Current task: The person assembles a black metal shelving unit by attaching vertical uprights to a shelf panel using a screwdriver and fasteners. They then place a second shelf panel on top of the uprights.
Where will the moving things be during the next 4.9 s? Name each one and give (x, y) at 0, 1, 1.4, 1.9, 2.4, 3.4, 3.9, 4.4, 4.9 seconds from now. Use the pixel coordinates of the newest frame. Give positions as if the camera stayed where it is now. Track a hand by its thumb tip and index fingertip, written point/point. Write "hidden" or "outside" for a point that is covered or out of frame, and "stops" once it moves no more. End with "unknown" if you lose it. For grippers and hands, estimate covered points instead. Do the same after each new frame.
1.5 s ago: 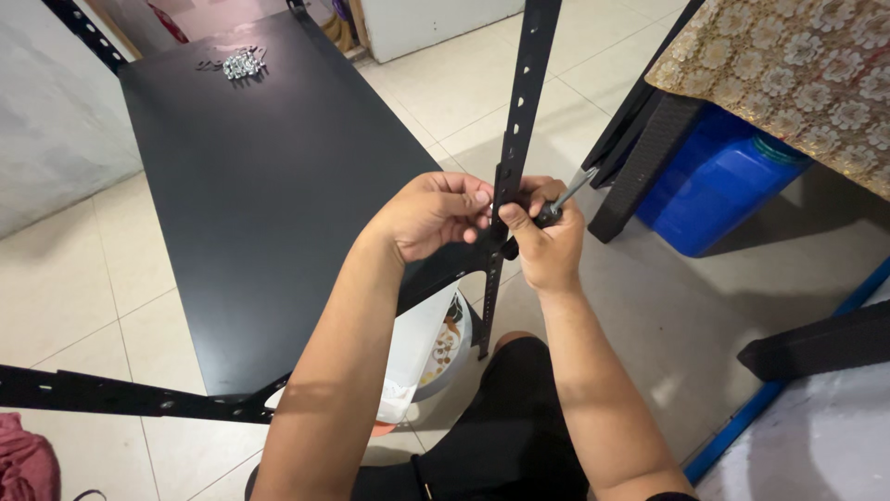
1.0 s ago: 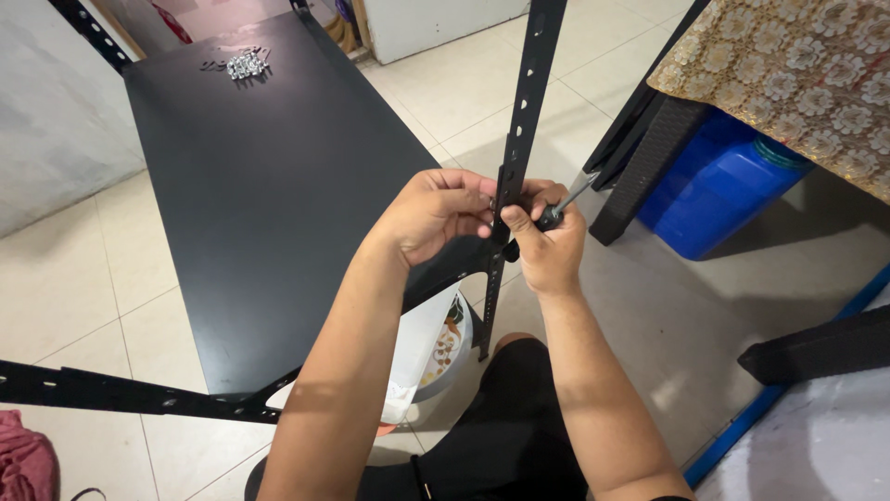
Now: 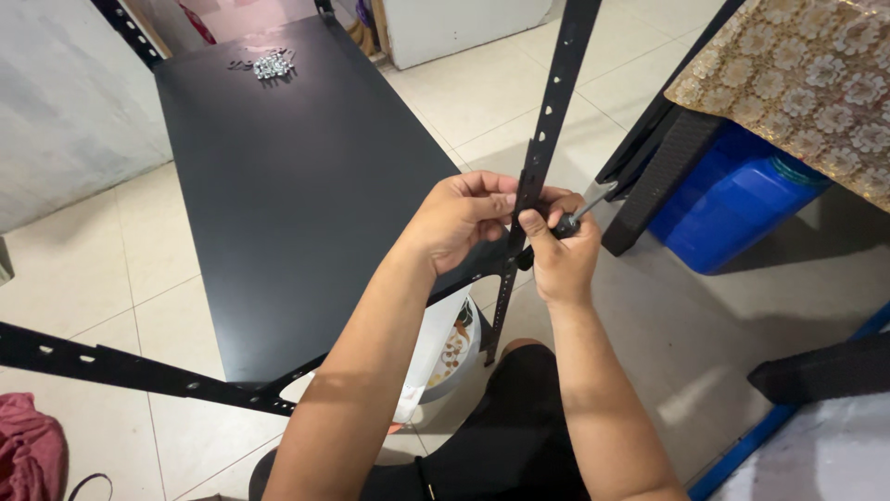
black-handled screwdriver: (569, 223) (574, 225) (573, 225) (566, 223) (560, 275) (555, 266) (555, 273) (547, 270) (545, 267)
left hand: (511, 197)/(516, 194) (510, 211)/(509, 212) (512, 205)/(510, 219) (508, 202)/(515, 207) (509, 103)/(547, 164) (525, 102)/(539, 179) (523, 104)/(536, 173) stops
right hand: (524, 211)/(552, 220) (527, 214)/(554, 222) (527, 214)/(553, 224) (522, 215)/(549, 226) (544, 282)/(549, 250) (550, 288)/(532, 251) (551, 301)/(532, 262) (540, 297)/(522, 255) (542, 299)/(520, 254)

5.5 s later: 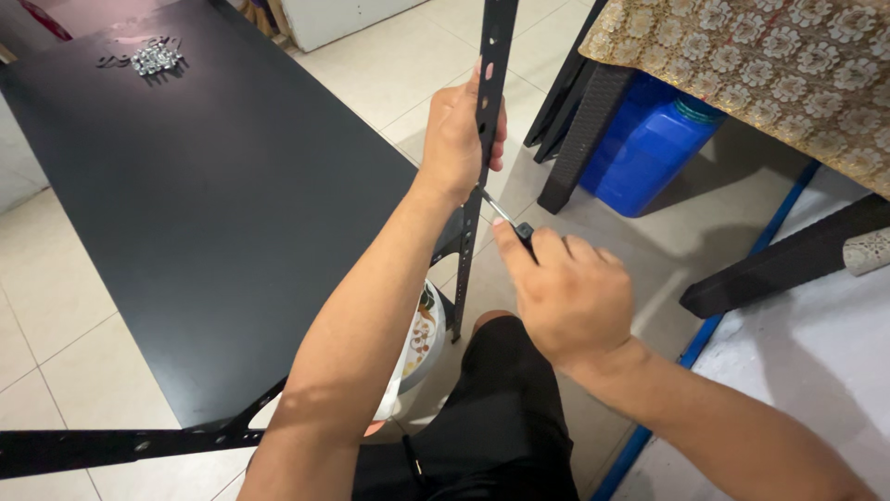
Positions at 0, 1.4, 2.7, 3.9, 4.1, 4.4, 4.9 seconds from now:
black-handled screwdriver: (523, 232) (528, 241) (533, 309) (489, 193) (487, 175) stops
left hand: (476, 61)/(497, 130) (475, 62)/(498, 134) (130, 468)/(134, 462) (154, 408)/(123, 379) (174, 407)/(141, 392) (165, 409)/(122, 402) (132, 379)/(83, 390)
right hand: (521, 269)/(497, 227) (513, 223)/(493, 215) (516, 296)/(515, 304) (472, 174)/(463, 152) (462, 187)/(467, 150) (460, 197)/(470, 166) (451, 167)/(471, 166)

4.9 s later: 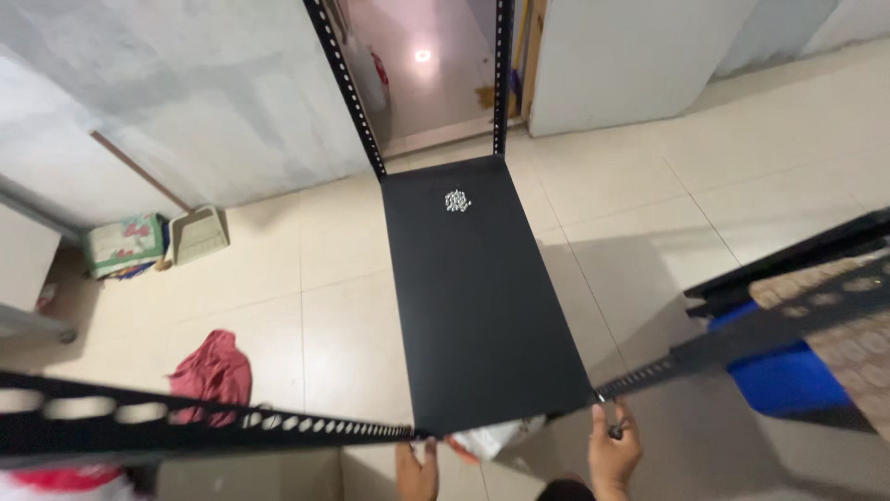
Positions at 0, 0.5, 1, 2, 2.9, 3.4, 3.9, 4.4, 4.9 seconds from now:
black-handled screwdriver: (612, 422) outside outside (837, 146) (628, 52) (540, 55) (518, 39) (578, 32) (752, 138)
left hand: (434, 431)/(411, 419) (607, 486)/(604, 455) outside/(882, 441) (773, 147)/(762, 148) (565, 95)/(558, 98) (447, 124)/(444, 128) (463, 71)/(460, 75) (515, 46)/(516, 49) (690, 69)/(692, 75)
right hand: (594, 407)/(606, 405) (685, 492)/(665, 456) outside (811, 139)/(786, 159) (605, 48)/(599, 64) (523, 50)/(521, 66) (504, 36)/(502, 52) (567, 17)/(560, 31) (758, 116)/(745, 126)

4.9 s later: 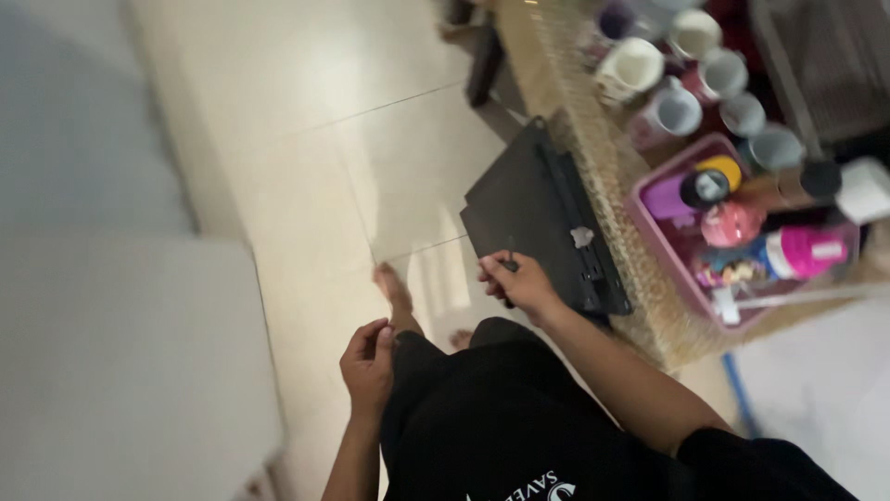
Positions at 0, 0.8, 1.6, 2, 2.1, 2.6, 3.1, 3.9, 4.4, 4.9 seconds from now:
black-handled screwdriver: (509, 269) (701, 195) (701, 217) (699, 217) (703, 214) (860, 190) (734, 228) stops
black metal shelf panel: (512, 216) (682, 182) (687, 195) (693, 195) (694, 192) (676, 196) (664, 211) (629, 223) (582, 323) outside
left hand: (387, 330)/(387, 322) (630, 165)/(637, 162) (627, 167)/(648, 158) (627, 165)/(652, 158) (629, 163)/(648, 157) (622, 162)/(629, 161) (615, 166)/(621, 166) (604, 163)/(637, 163) (521, 208)/(531, 212) (585, 336)/(565, 365)
right hand: (485, 261)/(482, 268) (682, 210)/(687, 207) (679, 228)/(693, 222) (676, 232)/(698, 220) (678, 230)/(697, 218) (806, 209)/(813, 196) (722, 237)/(740, 236) (589, 250)/(591, 256) (534, 355)/(520, 374) outside

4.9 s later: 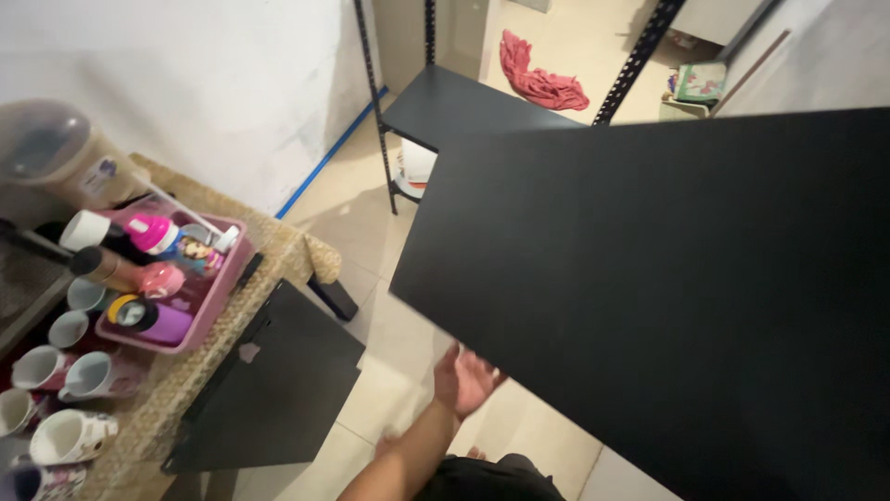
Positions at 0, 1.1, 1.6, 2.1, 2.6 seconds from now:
black metal shelf panel: (681, 278) outside outside outside outside
left hand: (454, 339)/(488, 337) (365, 38)/(393, 15) unknown

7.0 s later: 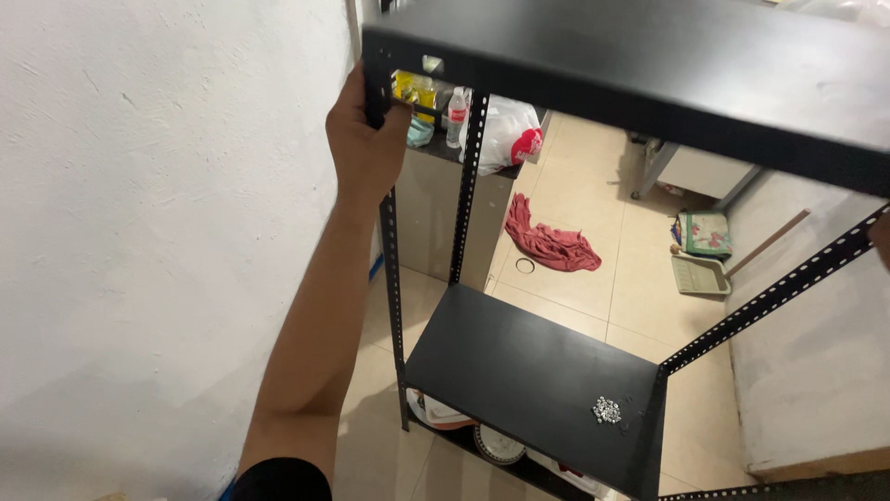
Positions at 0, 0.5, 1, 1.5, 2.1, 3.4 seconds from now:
black metal shelf panel: (654, 77) (695, 159) (847, 203) outside outside outside
left hand: (399, 102)/(369, 46) (434, 139)/(392, 62) unknown

